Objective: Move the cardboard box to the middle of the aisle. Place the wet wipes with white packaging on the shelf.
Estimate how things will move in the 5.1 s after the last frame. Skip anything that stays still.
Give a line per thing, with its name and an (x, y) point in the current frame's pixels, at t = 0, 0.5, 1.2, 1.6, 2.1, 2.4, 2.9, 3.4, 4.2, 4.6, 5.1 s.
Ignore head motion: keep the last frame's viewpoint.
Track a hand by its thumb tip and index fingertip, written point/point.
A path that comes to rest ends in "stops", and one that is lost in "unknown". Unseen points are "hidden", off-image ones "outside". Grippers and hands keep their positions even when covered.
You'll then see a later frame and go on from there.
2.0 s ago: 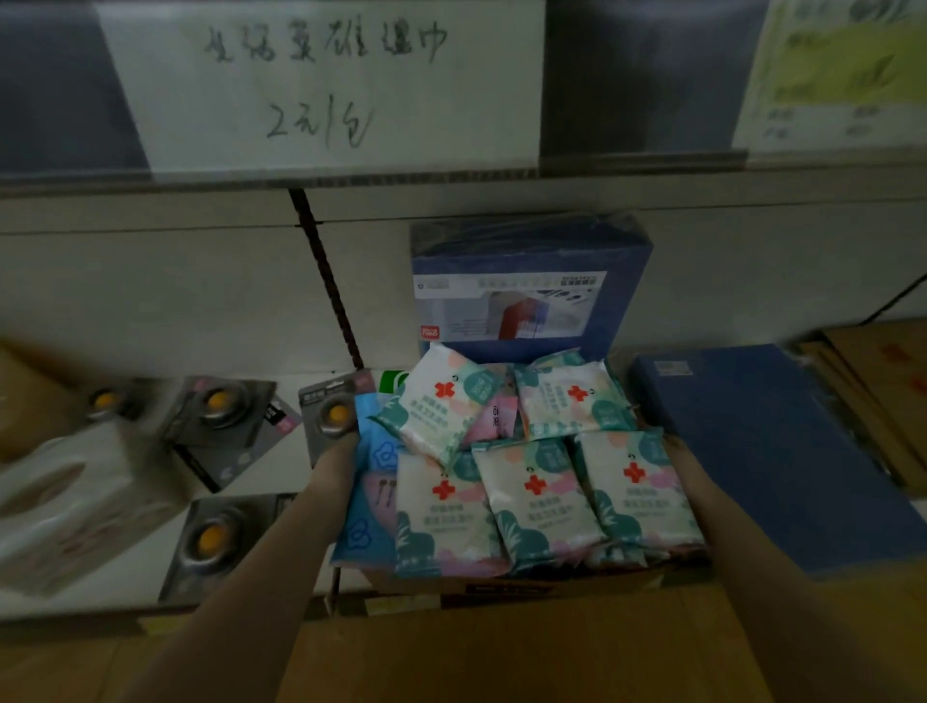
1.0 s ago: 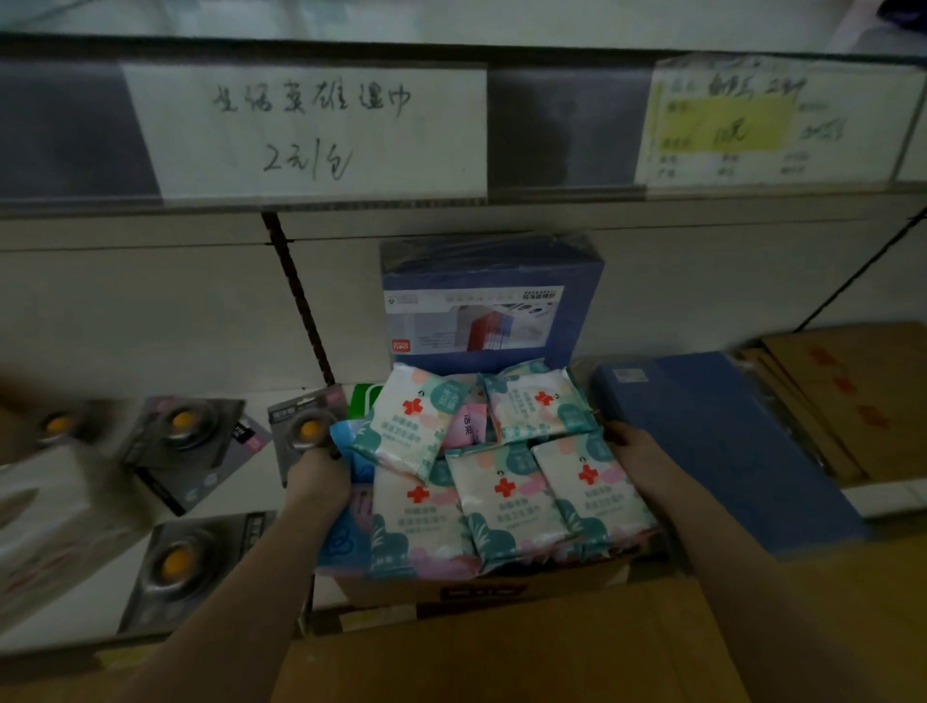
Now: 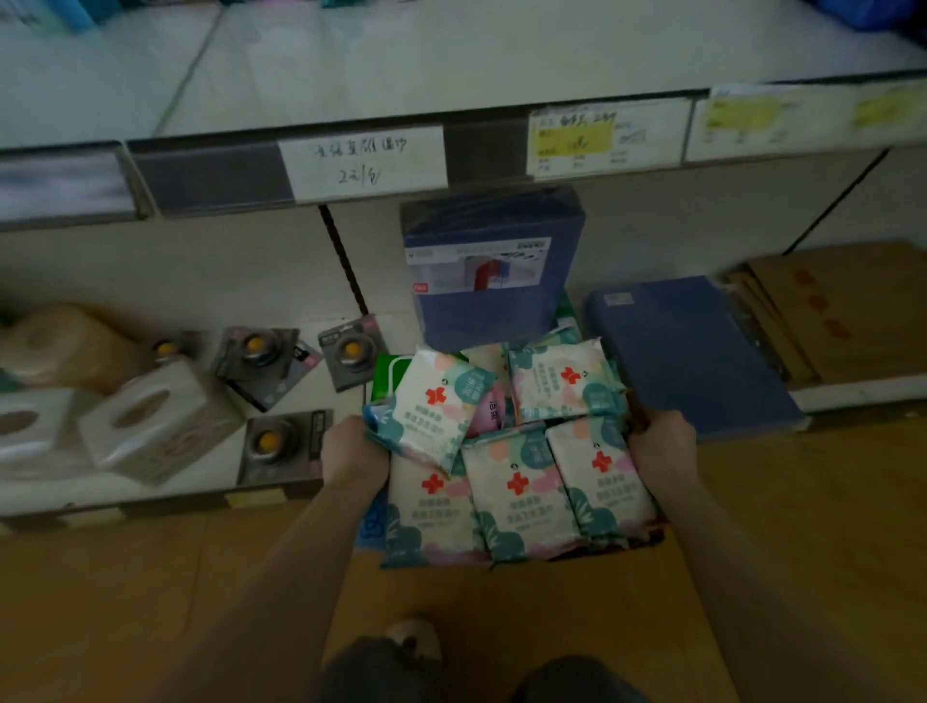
cardboard box of wet wipes: (504, 461) (699, 699) hidden hidden hidden outside outside outside outside stops
white wet wipes pack: (433, 407) (433, 407) (433, 407) (433, 407) (433, 407) (433, 407) (433, 407) (433, 407) outside outside (581, 646)
white wet wipes pack: (565, 381) (565, 381) (565, 381) (565, 381) (565, 381) (565, 381) (565, 381) (565, 381) outside outside (666, 659)
left hand: (362, 430)/(368, 441) (153, 551)/(198, 584) unknown
right hand: (640, 433)/(631, 433) outside unknown

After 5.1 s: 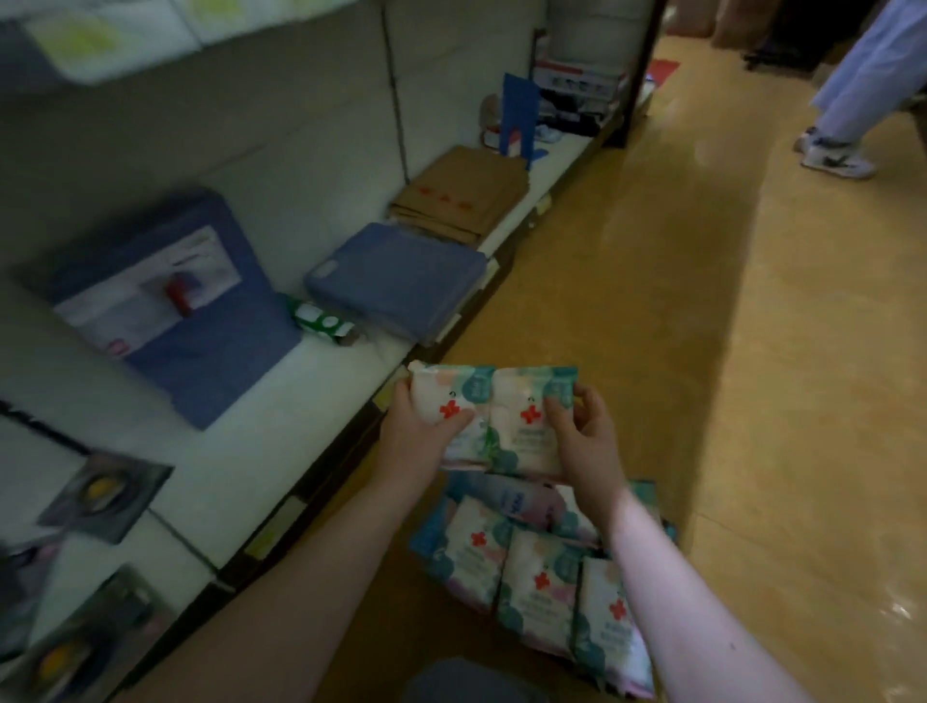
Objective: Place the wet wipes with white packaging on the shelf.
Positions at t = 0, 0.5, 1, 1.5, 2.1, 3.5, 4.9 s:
white wet wipes pack: (450, 417) (145, 338) outside outside outside outside outside
white wet wipes pack: (532, 422) (221, 285) outside outside outside outside outside
left hand: (475, 408)/(432, 376) (133, 317)/(32, 278) unknown
right hand: (549, 394)/(549, 383) (242, 287)/(256, 220) outside outside outside (329, 125)/(321, 96) (599, 603)/(662, 599)

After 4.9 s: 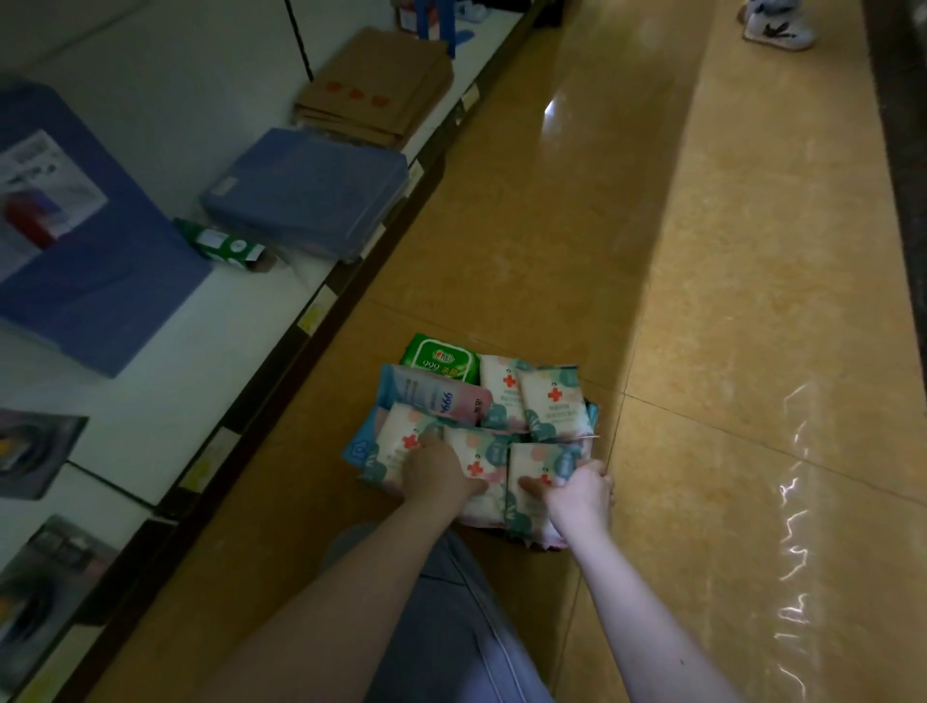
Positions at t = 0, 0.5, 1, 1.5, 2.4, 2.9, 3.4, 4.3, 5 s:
white wet wipes pack: (475, 475) (455, 411) outside hidden hidden hidden hidden hidden hidden
white wet wipes pack: (542, 490) (533, 427) (279, 194) hidden outside outside hidden hidden hidden
left hand: (489, 479)/(442, 439) (466, 408)/(430, 378) (89, 167)/outside unknown
right hand: (525, 478)/(582, 467) (537, 422)/(537, 406) (230, 145)/(251, 125) unknown

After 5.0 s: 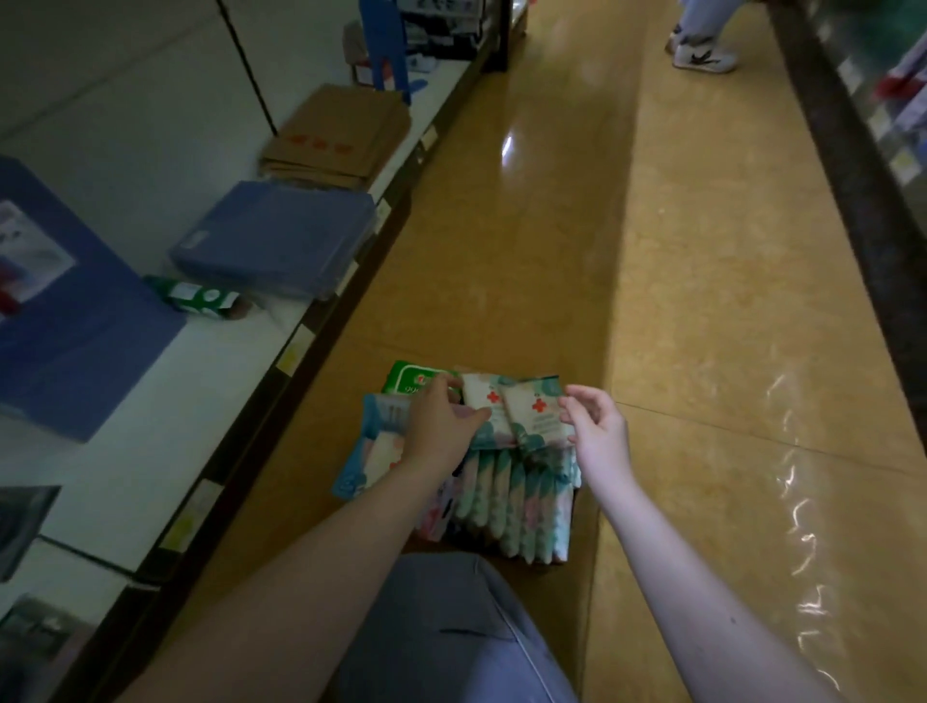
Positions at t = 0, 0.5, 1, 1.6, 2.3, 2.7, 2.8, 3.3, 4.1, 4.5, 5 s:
white wet wipes pack: (487, 409) (491, 409) (446, 358) (387, 362) outside hidden hidden hidden hidden hidden hidden
white wet wipes pack: (539, 416) (538, 415) (542, 412) (519, 372) outside hidden hidden hidden outside outside outside
left hand: (491, 401)/(466, 387) (495, 404)/(456, 380) (426, 349)/(430, 348) (380, 340)/(370, 339) outside unknown
right hand: (568, 393)/(563, 388) (561, 412)/(568, 396) (544, 410)/(580, 385) (500, 369)/(527, 350) outside unknown

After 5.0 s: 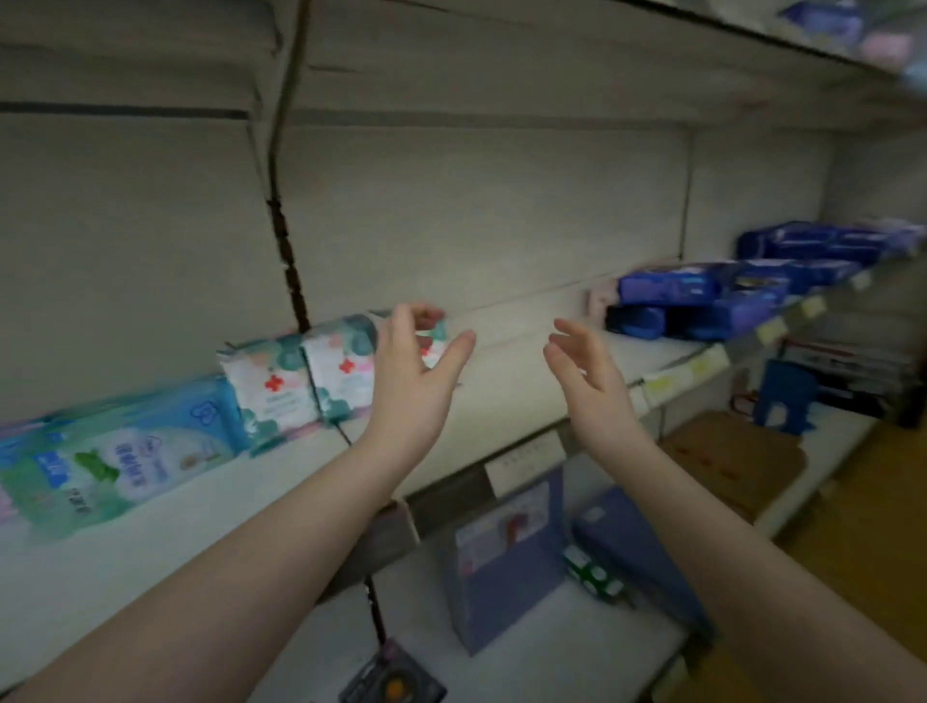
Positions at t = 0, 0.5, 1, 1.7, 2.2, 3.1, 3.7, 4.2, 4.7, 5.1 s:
white wet wipes pack: outside outside outside outside outside outside (551, 466) (305, 349) (280, 393) (277, 404)
white wet wipes pack: hidden hidden hidden hidden outside outside (648, 463) (464, 338) (426, 352) (434, 359)
left hand: (474, 328)/(446, 314) (908, 622)/(870, 607) outside outside outside outside (540, 432)/(508, 415) (307, 328)/(258, 303) (279, 374)/(267, 346) (270, 386)/(242, 350)
right hand: (545, 342)/(549, 316) outside outside outside outside outside (653, 458)/(647, 432) (469, 328)/(472, 308) (424, 349)/(434, 326) (426, 369)/(452, 324)

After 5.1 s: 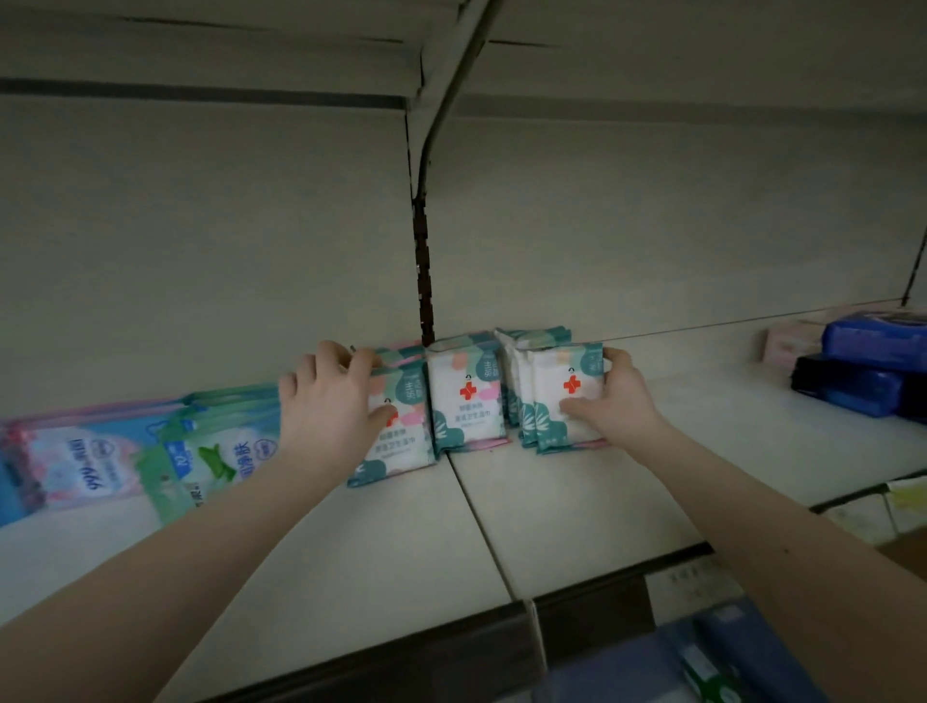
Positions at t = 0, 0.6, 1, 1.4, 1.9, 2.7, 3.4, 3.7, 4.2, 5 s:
white wet wipes pack: hidden hidden hidden hidden hidden hidden outside outside outside (444, 392)
white wet wipes pack: hidden hidden hidden hidden hidden hidden hidden outside outside (584, 384)
left hand: (387, 402)/(366, 359) (484, 421)/(444, 352) (794, 588)/(735, 492) outside unknown
right hand: (557, 408)/(594, 357) (615, 378)/(635, 354) outside/(907, 510) outside unknown

